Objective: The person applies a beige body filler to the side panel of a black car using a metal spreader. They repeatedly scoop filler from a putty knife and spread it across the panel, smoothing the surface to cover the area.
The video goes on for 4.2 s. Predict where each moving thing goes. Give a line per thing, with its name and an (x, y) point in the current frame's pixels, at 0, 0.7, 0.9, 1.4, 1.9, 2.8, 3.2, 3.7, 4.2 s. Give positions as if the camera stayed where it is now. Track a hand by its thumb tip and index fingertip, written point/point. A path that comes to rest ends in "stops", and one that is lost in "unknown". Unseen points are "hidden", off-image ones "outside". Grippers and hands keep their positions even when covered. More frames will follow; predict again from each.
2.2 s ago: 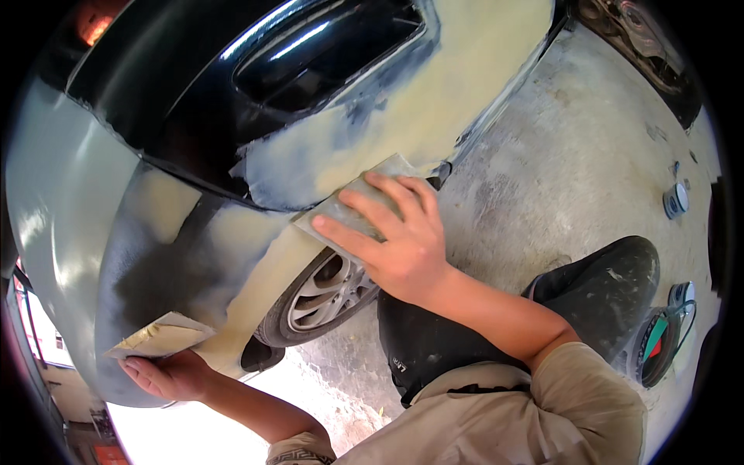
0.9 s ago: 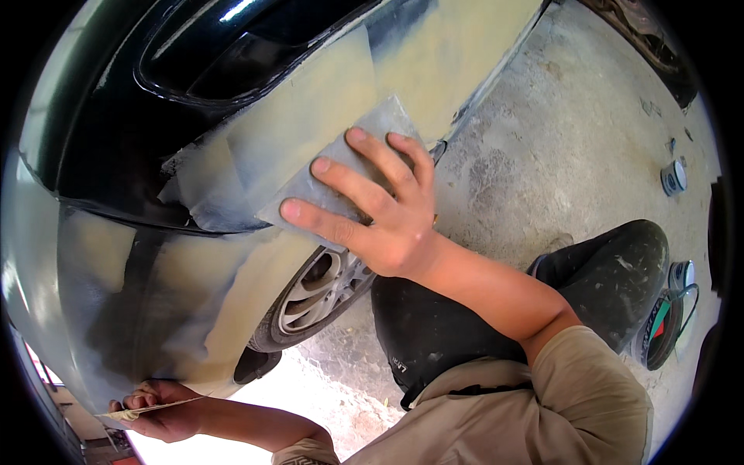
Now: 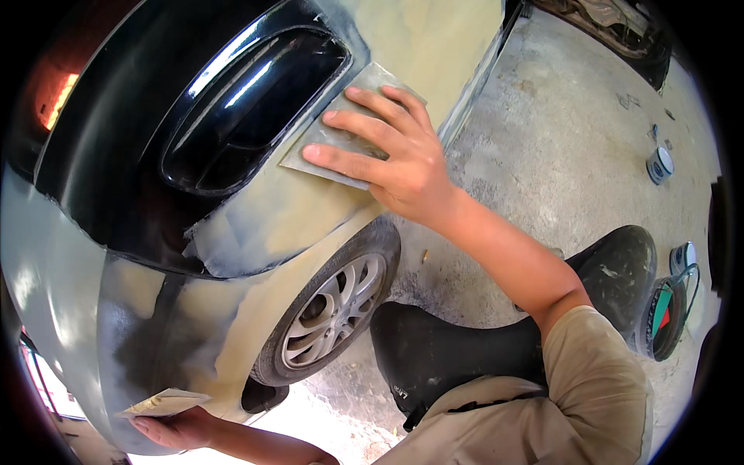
wide gray metal spreader: (352, 128) (337, 134) (347, 152) (372, 217) (463, 176) (386, 67) (388, 96) (399, 176) (448, 202)
metal putty blade loaded with beige filler: (165, 403) (168, 419) (168, 414) (173, 412) (161, 390) (170, 438) (185, 375) (194, 388) (303, 351)
left hand: (140, 419)/(126, 404) (140, 432)/(122, 410) (140, 430)/(121, 409) (146, 422)/(131, 416) (142, 420)/(131, 406) outside/(141, 449) (156, 404)/(150, 385) (167, 405)/(153, 389) (251, 372)/(248, 353)
right hand: (359, 156)/(318, 152) (336, 164)/(304, 159) (345, 177)/(316, 175) (369, 235)/(346, 232) (472, 199)/(445, 183) (387, 96)/(355, 90) (384, 122)/(361, 115) (397, 194)/(377, 188) (451, 224)/(440, 195)

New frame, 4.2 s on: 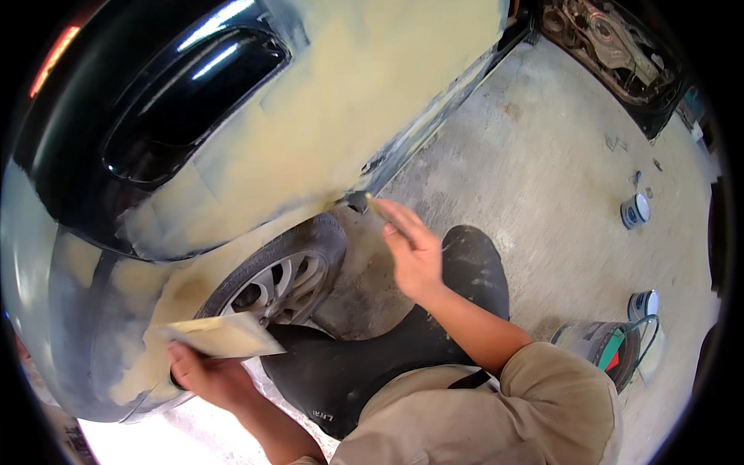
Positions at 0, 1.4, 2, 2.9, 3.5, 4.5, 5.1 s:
wide gray metal spreader: (384, 214) outside (339, 15) (368, 119) (355, 188) (370, 288) (404, 308)
metal putty blade loaded with beige filler: (223, 337) (322, 364) (300, 372) (300, 374) (296, 379) (314, 327) (349, 373)
left hand: (175, 349)/(175, 331) (276, 340)/(286, 336) (261, 351)/(269, 346) (261, 352)/(270, 345) (256, 357)/(266, 349) (254, 330)/(258, 311) (298, 328)/(315, 321)
right hand: (383, 237)/(376, 207) (377, 9)/outside (360, 29)/(316, 17) (368, 137)/(342, 120) (351, 208)/(334, 193) (398, 313)/(357, 303) (391, 286)/(383, 278)

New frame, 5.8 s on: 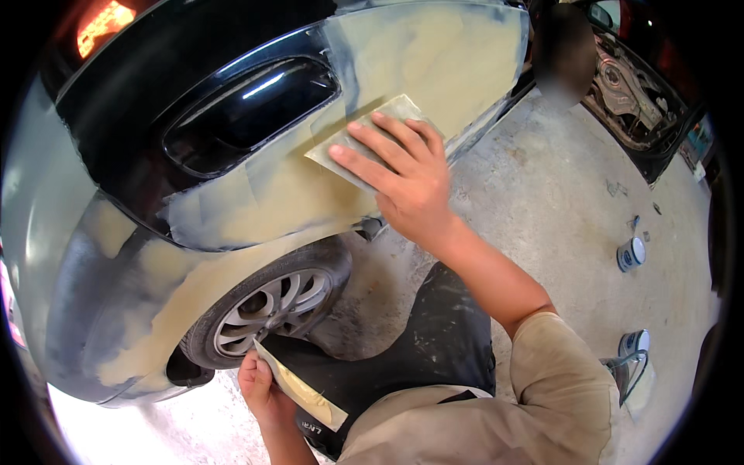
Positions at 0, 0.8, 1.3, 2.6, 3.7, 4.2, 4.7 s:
wide gray metal spreader: (372, 144) (343, 144) (347, 205) (348, 318) (276, 174) (282, 200) (298, 233)
metal putty blade loaded with beige filler: (300, 388) (303, 386) (303, 382) (303, 339) (271, 395) stops
left hand: (259, 363)/(271, 352) (264, 359)/(275, 351) (264, 356)/(276, 352) (250, 340)/(259, 330) (228, 376)/(229, 361) stops
right hand: (382, 166)/(345, 151) (345, 167)/(312, 152) (353, 224)/(324, 210) (372, 331)/(341, 321) (281, 204)/(246, 186) (288, 221)/(255, 206) (303, 254)/(269, 236)

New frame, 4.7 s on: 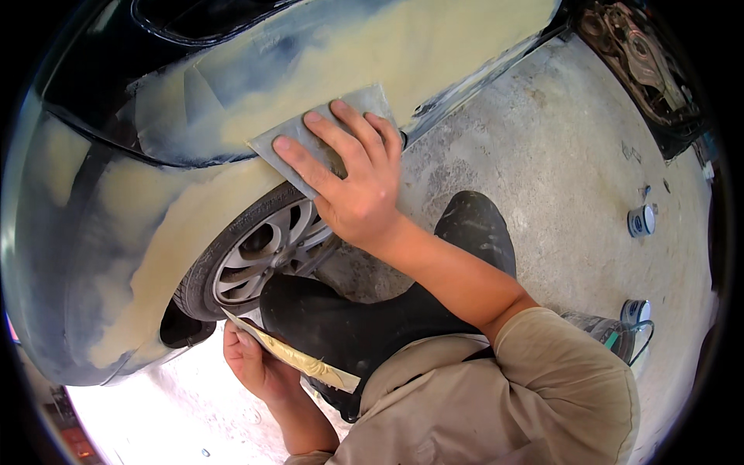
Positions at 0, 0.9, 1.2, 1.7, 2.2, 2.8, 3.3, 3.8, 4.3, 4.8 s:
wide gray metal spreader: (325, 139) (384, 233) (360, 274) (243, 105) (225, 89) (255, 198) (366, 326) (475, 215) (395, 242) (419, 133)
metal putty blade loaded with beige filler: (293, 355) (325, 291) (269, 312) (256, 341) (252, 351) (258, 353) (288, 326) (319, 241) (263, 243) (229, 263)
left hand: (238, 331)/(239, 314) (255, 303)/(263, 283) (204, 322)/(207, 300) (195, 341)/(199, 320) (200, 348)/(205, 332) (201, 350)/(205, 329) (230, 330)/(234, 310) (240, 309)/(259, 295) (216, 312)/(209, 287) (179, 326)/(175, 298)
right hand: (328, 169)/(286, 143) (464, 235)/(400, 203) (398, 253)/(365, 238) (284, 141)/(205, 97) (244, 124)/(167, 87) (266, 226)/(221, 196) (392, 334)/(343, 314) (474, 224)/(473, 186) (398, 261)/(381, 234) (421, 129)/(414, 117)

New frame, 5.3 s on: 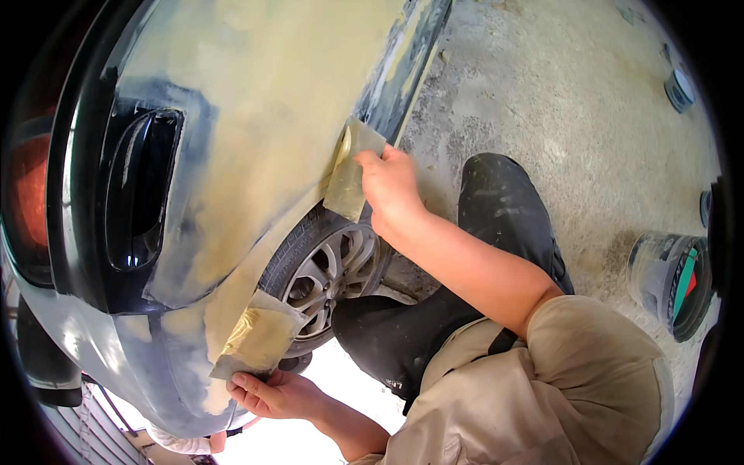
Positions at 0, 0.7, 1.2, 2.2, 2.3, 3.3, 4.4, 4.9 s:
wide gray metal spreader: (352, 170) (336, 147) (311, 192) (338, 172) (338, 172) (359, 161) (341, 248) (387, 166)
metal putty blade loaded with beige filler: (257, 338) (253, 341) (255, 329) (266, 333) (266, 332) (268, 327) (326, 320) (287, 338)
left hand: (233, 381)/(226, 366) (229, 386)/(224, 370) (226, 375)/(227, 360) (232, 375)/(233, 359) (232, 374)/(234, 359) (233, 369)/(233, 354) (278, 335)/(282, 324) (247, 363)/(247, 345)
right hand: (362, 156)/(363, 160) (327, 155)/(336, 135) (330, 210)/(300, 180) (342, 194)/(329, 162) (342, 194)/(329, 162) (363, 183)/(341, 166) (374, 255)/(338, 233) (393, 158)/(379, 142)

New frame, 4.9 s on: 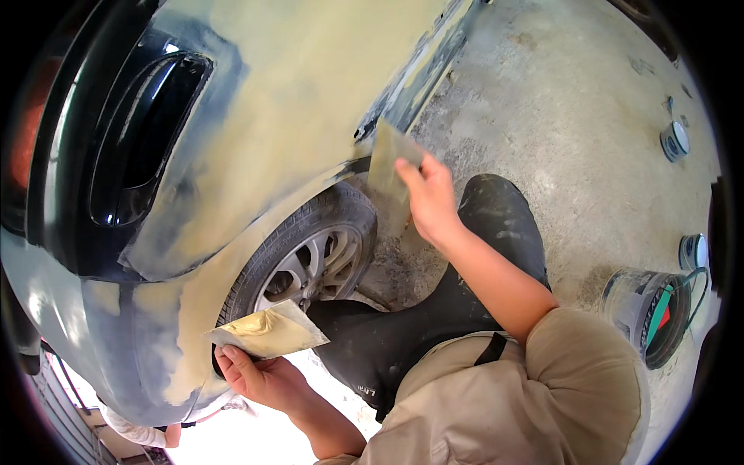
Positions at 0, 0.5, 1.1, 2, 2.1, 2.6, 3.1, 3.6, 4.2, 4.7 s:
wide gray metal spreader: (393, 169) (340, 140) (348, 202) (367, 177) (381, 174) (399, 193) (396, 275) (379, 263) (376, 164) (370, 155)
metal putty blade loaded with beige filler: (267, 331) (272, 341) (273, 339) (278, 335) (278, 335) (317, 320) (312, 313) (286, 288) (230, 316) (230, 322)
left hand: (222, 353)/(223, 334) (227, 362)/(227, 345) (226, 358)/(220, 336) (230, 354)/(223, 332) (230, 354)/(223, 332) (266, 333)/(269, 317) (261, 330)/(266, 316) (245, 343)/(249, 325) (207, 359)/(204, 344) (206, 362)/(202, 346)
right hand: (401, 161)/(389, 144) (351, 155)/(341, 124) (367, 213)/(350, 194) (382, 181)/(371, 163) (387, 181)/(379, 162) (437, 177)/(410, 153) (411, 268)/(385, 258) (380, 298)/(352, 294) (379, 185)/(368, 167) (369, 178)/(354, 162)

